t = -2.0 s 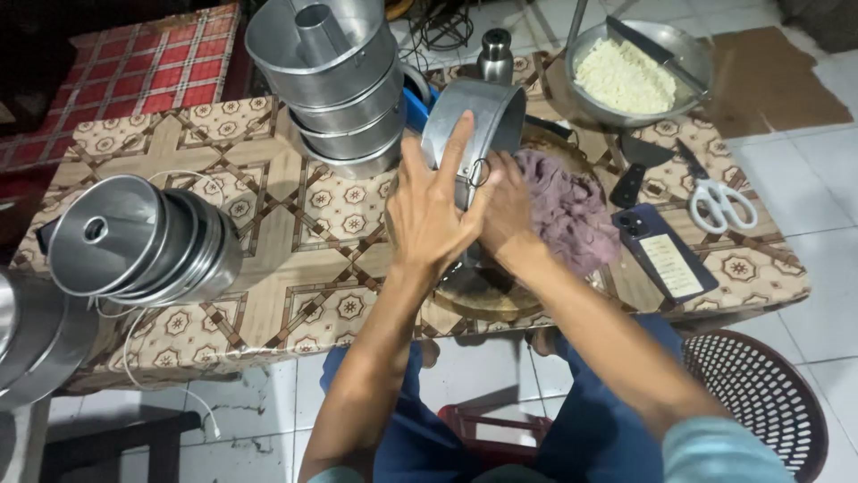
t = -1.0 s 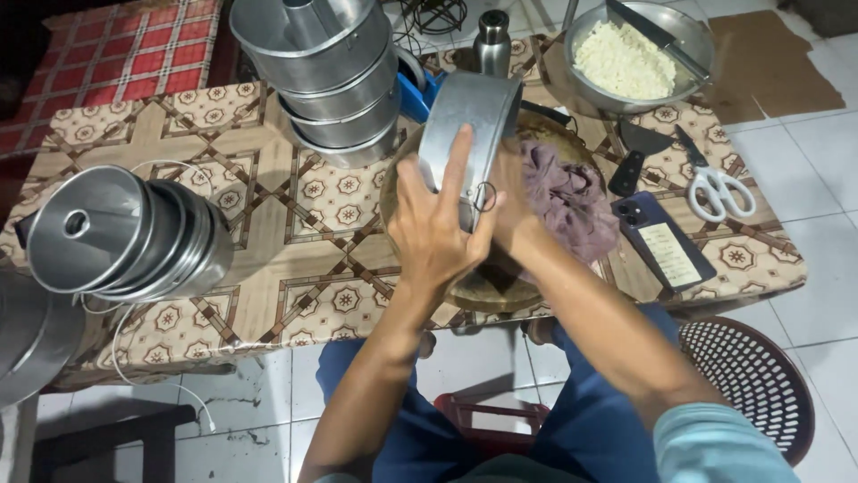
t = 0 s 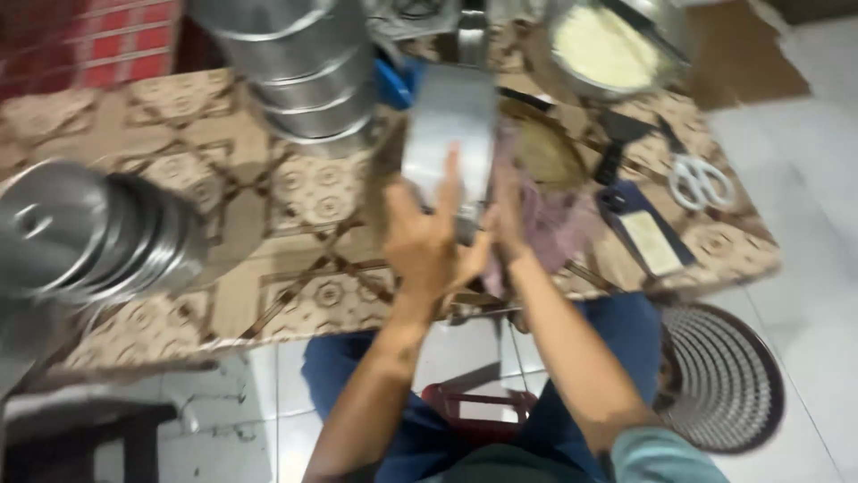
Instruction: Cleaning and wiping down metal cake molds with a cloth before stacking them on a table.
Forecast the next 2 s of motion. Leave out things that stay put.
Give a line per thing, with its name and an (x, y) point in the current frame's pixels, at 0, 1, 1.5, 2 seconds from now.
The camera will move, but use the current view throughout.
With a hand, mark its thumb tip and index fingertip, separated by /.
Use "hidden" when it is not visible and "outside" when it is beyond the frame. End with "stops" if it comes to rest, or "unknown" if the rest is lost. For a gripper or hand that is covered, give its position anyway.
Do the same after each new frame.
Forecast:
large aluminum tube cake pan: (450, 145) (204, 5) outside outside
pink cloth: (543, 221) (495, 241) (491, 240) (495, 234)
left hand: (496, 219)/(456, 153) (111, 49)/(122, 37) (15, 83)/(43, 63) outside/(9, 24)
right hand: (485, 165)/(488, 149) (435, 223)/(481, 196) (436, 222)/(455, 209) (468, 224)/(441, 220)

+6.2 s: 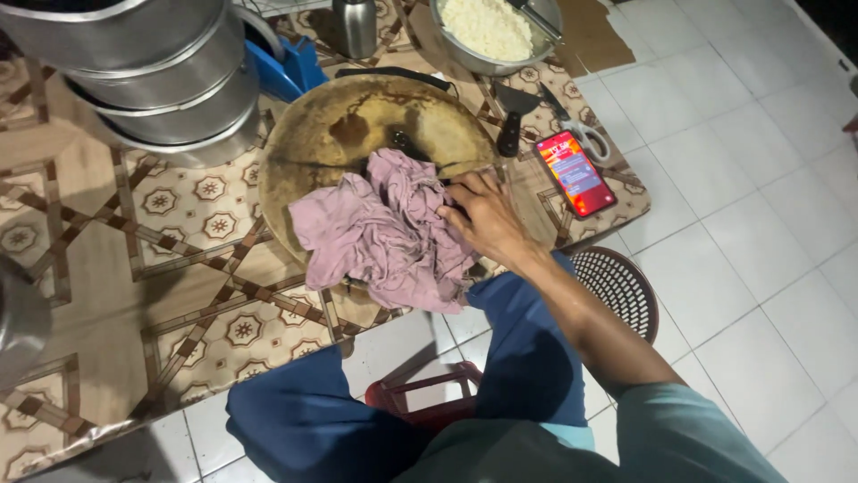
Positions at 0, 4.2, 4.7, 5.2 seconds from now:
pink cloth: (386, 231) (386, 231) (407, 229) (441, 213)
small aluminum cake mold outer shell: hidden (107, 338) (243, 215) (320, 209)
aluminum cake mold center tube insert: hidden hidden (243, 217) (324, 213)
dark blue smartphone with a label on its back: (575, 173) (544, 164) (558, 178) (558, 178)
right hand: (441, 211)/(445, 196) (550, 201)/(550, 172) (430, 220)/(435, 185) (475, 171)/(477, 159)

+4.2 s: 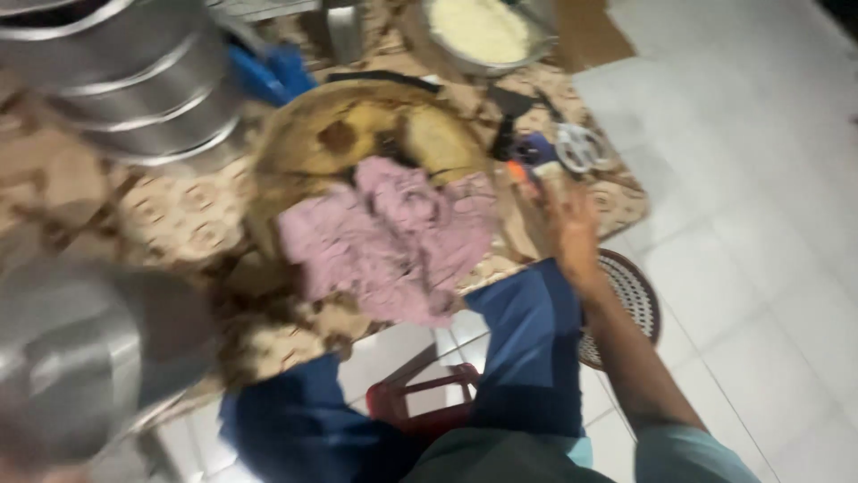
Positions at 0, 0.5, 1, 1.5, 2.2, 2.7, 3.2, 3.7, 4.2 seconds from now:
pink cloth: (389, 239) (405, 233) (439, 217) (426, 220) (436, 217) (443, 222) (459, 233) (439, 223) (447, 233)
small aluminum cake mold outer shell: (94, 356) (238, 222) (315, 215) (158, 273) (149, 296) stops
aluminum cake mold center tube insert: hidden (224, 236) (308, 231) (142, 285) (140, 309) (273, 256) (382, 240) (377, 237) (362, 238)
left hand: (14, 368)/(37, 349) (106, 237)/(96, 264) (245, 210)/(214, 204) (37, 327)/(61, 286) (159, 308)/(117, 294) (300, 256)/(223, 228) (435, 249)/(411, 201) (435, 243)/(409, 205) (421, 237)/(396, 202)
right hand: (551, 205)/(550, 175) (425, 229)/(430, 192) (470, 180)/(472, 168) (480, 184)/(473, 164) (517, 168)/(480, 173) (527, 169)/(467, 173) (458, 217)/(460, 191) (447, 181)/(445, 179) (384, 173)/(413, 178)

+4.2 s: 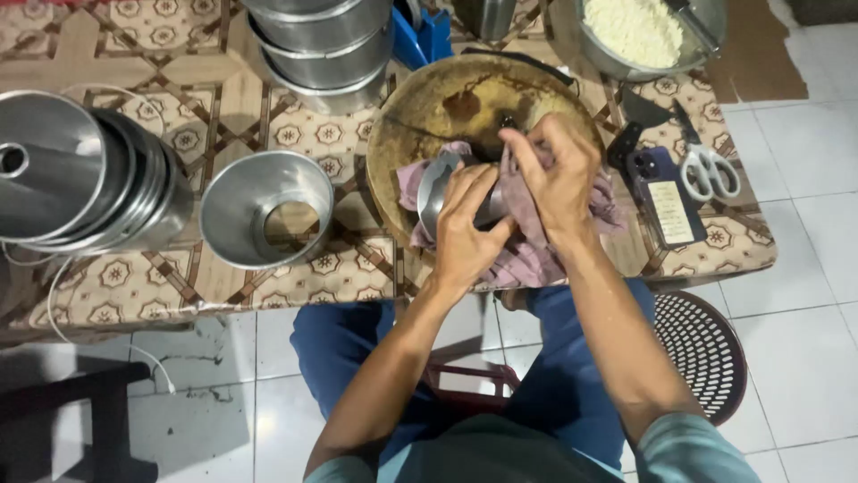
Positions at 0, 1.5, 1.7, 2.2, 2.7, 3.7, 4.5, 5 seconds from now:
pink cloth: (534, 221) (569, 217) (574, 224) (572, 234) (603, 204) (539, 199) (572, 209) (542, 203)
aluminum cake mold center tube insert: (459, 199) (474, 201) (486, 219) (487, 202) (480, 161) (478, 183) (480, 198) (461, 192)
left hand: (511, 213)/(500, 173) (503, 212)/(495, 184) (483, 232)/(486, 169) (437, 172)/(441, 171) (439, 174)/(434, 132) (484, 167)/(479, 177) (487, 175)/(468, 175) (459, 197)/(462, 180)
right hand: (498, 142)/(523, 153) (498, 156)/(507, 171) (508, 157)/(506, 158) (531, 158)/(533, 158) (663, 98)/(656, 124) (466, 156)/(466, 179) (494, 201)/(495, 166) (461, 184)/(459, 155)

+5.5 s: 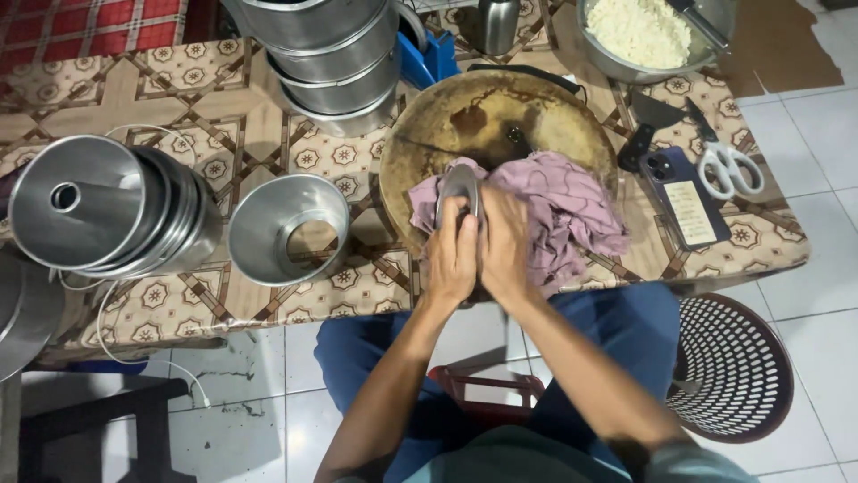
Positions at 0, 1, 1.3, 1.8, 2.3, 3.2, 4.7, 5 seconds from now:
pink cloth: (550, 212) (558, 213) (553, 214) (549, 215) (554, 218) (530, 214) (551, 212) (560, 219)
aluminum cake mold center tube insert: (461, 204) (461, 205) (462, 207) (462, 209) (463, 208) (406, 216) (444, 193) (464, 211)
left hand: (472, 223)/(473, 201) (475, 208)/(469, 198) (471, 204)/(469, 199) (489, 206)/(479, 203) (475, 206)/(469, 238) (370, 216)/(371, 209) (438, 183)/(453, 184) (461, 191)/(449, 188)
right hand: (473, 207)/(466, 194) (487, 212)/(480, 199) (472, 202)/(470, 201) (472, 194)/(463, 195) (501, 189)/(493, 184) (444, 235)/(443, 210) (462, 227)/(449, 215) (467, 238)/(465, 229)

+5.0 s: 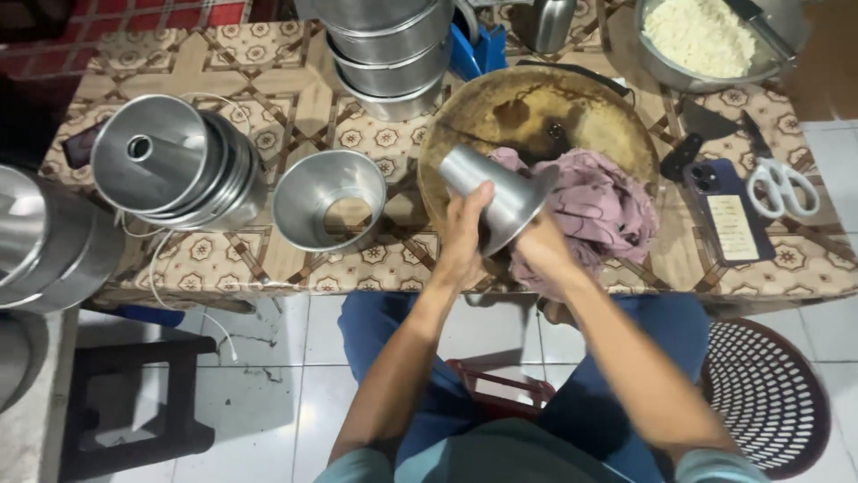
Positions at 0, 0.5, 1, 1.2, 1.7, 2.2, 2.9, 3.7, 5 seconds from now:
pink cloth: (590, 212) (584, 214) (584, 223) (582, 209) (596, 222) (602, 215) (580, 218) (565, 222) (579, 233)
aluminum cake mold center tube insert: (496, 195) (493, 220) (490, 211) (479, 204) (527, 209) (502, 190) (456, 167) (487, 166) (481, 185)
left hand: (496, 170)/(483, 172) (509, 199)/(501, 160) (501, 196)/(479, 170) (470, 160)/(477, 161) (524, 171)/(529, 164) (495, 155)/(510, 151) (428, 138)/(442, 134) (451, 153)/(460, 159) (446, 156)/(459, 158)
right hand: (496, 222)/(495, 213) (481, 254)/(480, 240) (474, 261)/(472, 243) (481, 250)/(477, 233) (522, 234)/(521, 205) (524, 234)/(504, 209) (540, 205)/(538, 184) (495, 243)/(489, 238) (534, 177)/(538, 169)

